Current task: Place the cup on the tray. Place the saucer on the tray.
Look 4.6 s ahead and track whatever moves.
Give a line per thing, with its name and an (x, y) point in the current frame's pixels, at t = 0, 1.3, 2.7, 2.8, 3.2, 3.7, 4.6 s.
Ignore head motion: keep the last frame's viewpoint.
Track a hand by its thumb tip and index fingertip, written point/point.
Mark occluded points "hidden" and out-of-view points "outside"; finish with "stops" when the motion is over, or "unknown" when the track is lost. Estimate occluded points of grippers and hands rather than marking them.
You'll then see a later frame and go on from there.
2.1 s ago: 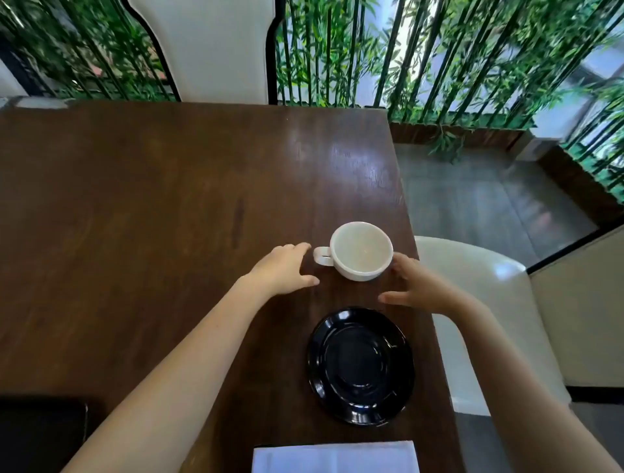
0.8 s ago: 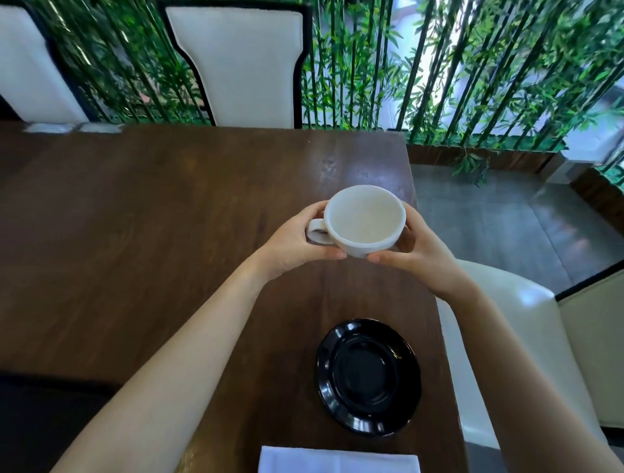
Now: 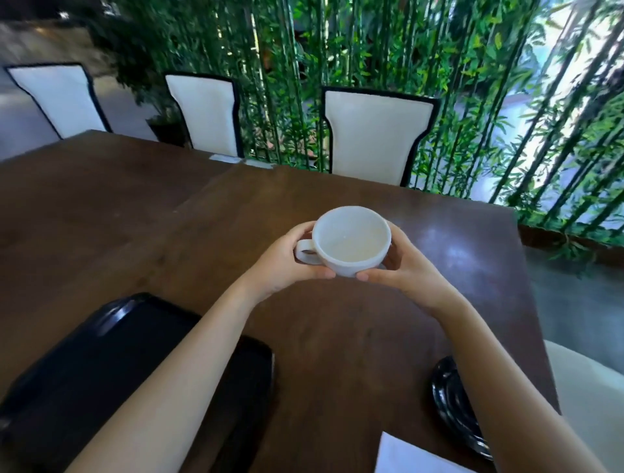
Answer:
white cup: (351, 240) (142, 325) stops
black saucer: (458, 408) (458, 408) (458, 408) (458, 408) (458, 408) (458, 408) (479, 404)
left hand: (337, 271)/(327, 225) (133, 352)/(127, 317) (84, 349)/(94, 321) (87, 338)/(96, 313) (172, 316)/(182, 291) (336, 310)/(339, 285) (456, 384)/(450, 352)
right hand: (356, 279)/(365, 222) (139, 354)/(149, 309) (173, 337)/(189, 308) (176, 332)/(189, 299) (238, 318)/(252, 286) (404, 333)/(406, 300) (525, 428)/(530, 387)

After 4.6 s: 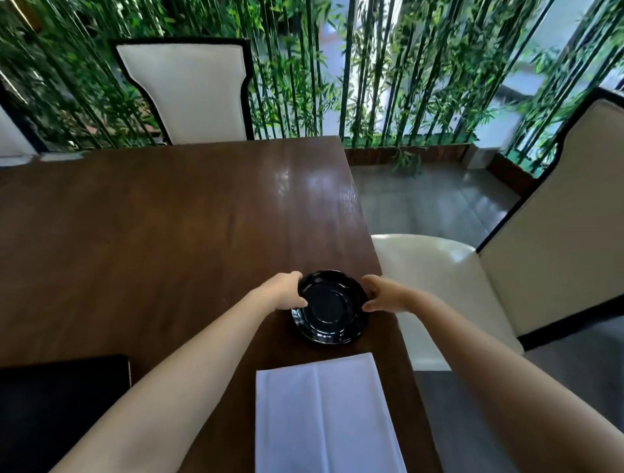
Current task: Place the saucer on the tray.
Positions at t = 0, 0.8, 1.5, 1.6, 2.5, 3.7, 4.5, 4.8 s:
black saucer: (330, 307) (328, 307) (291, 294) (277, 294) outside outside outside outside
left hand: (306, 301)/(300, 277) (295, 302)/(302, 281) (251, 300)/(259, 270) (235, 302)/(241, 270) outside outside outside outside
right hand: (362, 308)/(364, 276) (362, 308)/(346, 283) (332, 294)/(309, 268) (318, 294)/(292, 268) (21, 401)/outside outside outside outside/(2, 445)

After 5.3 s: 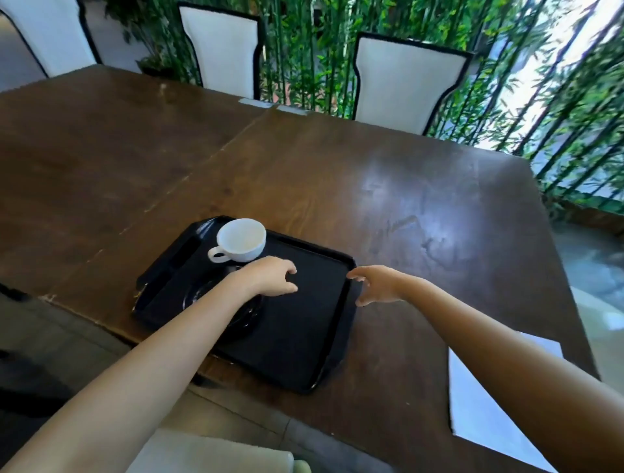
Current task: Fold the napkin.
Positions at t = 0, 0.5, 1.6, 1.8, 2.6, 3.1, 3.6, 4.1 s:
white cloth napkin: (489, 405) (489, 405) (481, 381) (477, 380) (470, 382) (473, 369) (476, 355) (462, 360)
left hand: (297, 284)/(297, 267) (434, 310)/(425, 288) (488, 391)/(484, 353) (475, 379)/(486, 348) (469, 446)/(467, 445) (472, 427)/(474, 416) (464, 337)/(464, 333) (445, 322)/(441, 322)
right hand: (357, 301)/(347, 272) (495, 338)/(478, 305) (557, 423)/(543, 379) (564, 443)/(544, 402) outside (561, 426)/(546, 417) (553, 355)/(550, 360) (531, 337)/(531, 343)

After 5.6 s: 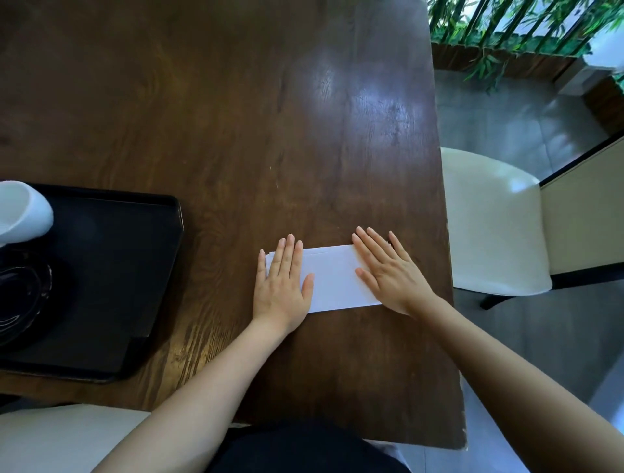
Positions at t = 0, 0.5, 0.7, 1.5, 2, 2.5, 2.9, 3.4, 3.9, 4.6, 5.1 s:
white cloth napkin: (331, 278) (333, 284) (334, 289) (333, 297) (329, 298) (330, 298) (330, 296) (330, 296) (322, 279) (312, 271) (319, 273)
left hand: (310, 272)/(296, 240) (313, 256)/(321, 224) (322, 257)/(324, 221) (341, 295)/(340, 256) (338, 384)/(336, 349) (334, 378)/(333, 362) (335, 381)/(332, 363) (326, 350)/(326, 339) (292, 265)/(296, 262) (282, 244)/(288, 247) (283, 244)/(292, 246)
right hand: (356, 266)/(356, 233) (361, 309)/(371, 271) (350, 320)/(374, 288) (378, 356)/(367, 328) (379, 349)/(367, 328) (378, 355)/(369, 335) (373, 339)/(368, 334) (373, 342)/(365, 327) (343, 261)/(339, 260) (334, 240)/(330, 233) (334, 241)/(334, 243)

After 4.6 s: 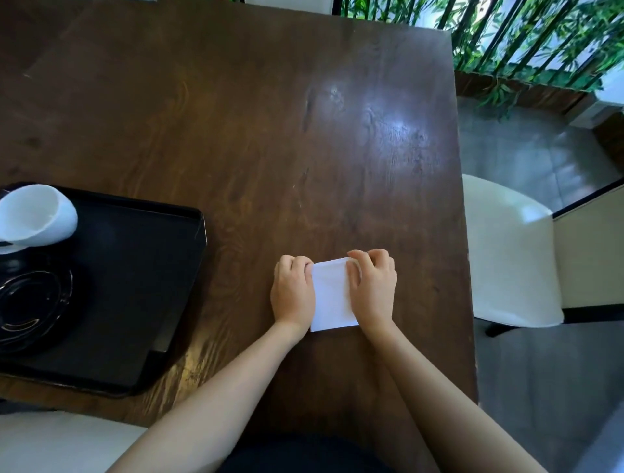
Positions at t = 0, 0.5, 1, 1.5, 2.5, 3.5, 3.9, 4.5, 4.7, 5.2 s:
white cloth napkin: (331, 294) (340, 297) (339, 297) (344, 298) (339, 298) (334, 303) (344, 290) (373, 221) (380, 215) (400, 179)
left hand: (304, 265)/(309, 268) (305, 265)/(314, 267) (306, 271)/(309, 264) (333, 285)/(326, 258) (327, 284)/(320, 255) (346, 266)/(334, 261) (346, 256)/(335, 265) (336, 201)/(340, 212) (337, 197)/(343, 209) (358, 155)/(363, 167)
right hand: (356, 264)/(352, 256) (356, 265)/(357, 268) (359, 263)/(356, 269) (364, 264)/(362, 248) (347, 292)/(351, 257) (348, 295)/(350, 257) (355, 283)/(366, 254) (423, 200)/(413, 234) (434, 186)/(427, 226) (478, 132)/(472, 185)

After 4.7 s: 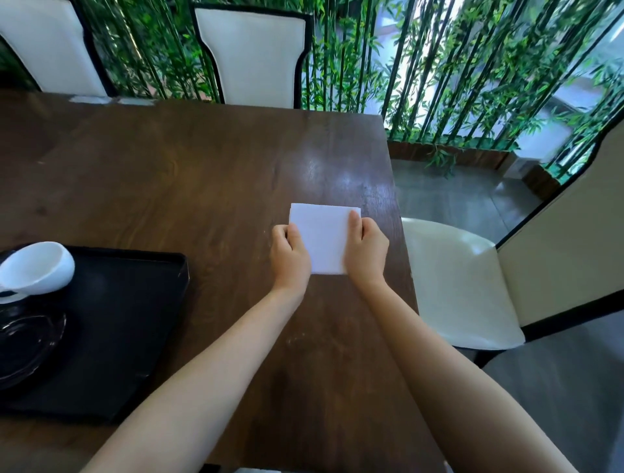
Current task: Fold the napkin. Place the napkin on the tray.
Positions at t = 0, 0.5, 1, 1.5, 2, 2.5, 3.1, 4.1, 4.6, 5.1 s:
white cup: (37, 268) (37, 268) (37, 268) (37, 268) (37, 268) (37, 268) (37, 268) (48, 268) (62, 264) (64, 266)
white cloth napkin: (325, 239) (335, 209) (260, 192) (72, 293) (81, 320) (99, 319) (87, 319) (75, 315) stops
left hand: (289, 225)/(295, 235) (294, 191)/(302, 201) (206, 168)/(222, 174) (29, 292)/(50, 291) (86, 344)/(77, 334) (100, 347)/(87, 343) (89, 359)/(88, 332) outside (9, 265)/(19, 259) (16, 259)/(29, 253)
right hand: (358, 212)/(356, 240) (369, 171)/(372, 205) (292, 144)/(301, 181) (103, 234)/(126, 255) (109, 286)/(114, 285) (129, 296)/(125, 284) (113, 350)/(123, 284) (46, 284)/(59, 247) (46, 287)/(78, 250) (42, 290)/(79, 250)

